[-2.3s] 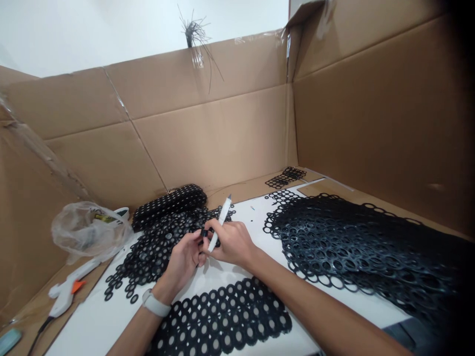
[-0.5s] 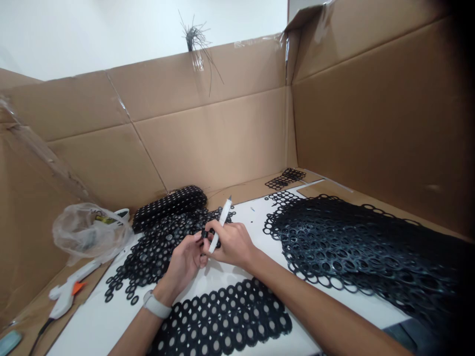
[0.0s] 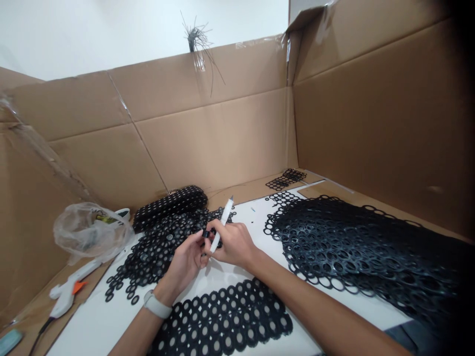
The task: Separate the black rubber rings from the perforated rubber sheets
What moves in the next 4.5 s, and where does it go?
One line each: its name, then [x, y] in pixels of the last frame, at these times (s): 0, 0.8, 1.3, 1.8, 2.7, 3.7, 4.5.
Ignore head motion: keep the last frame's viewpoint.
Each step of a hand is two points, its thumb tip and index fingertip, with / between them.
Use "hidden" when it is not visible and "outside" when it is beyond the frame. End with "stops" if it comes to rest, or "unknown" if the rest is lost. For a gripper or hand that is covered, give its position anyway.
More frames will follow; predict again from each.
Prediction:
left hand: [204, 232]/[209, 236] [206, 233]/[207, 233] [204, 236]/[206, 233] [205, 233]/[208, 235] [204, 234]/[207, 235] [205, 234]/[206, 228] [204, 232]/[205, 226]

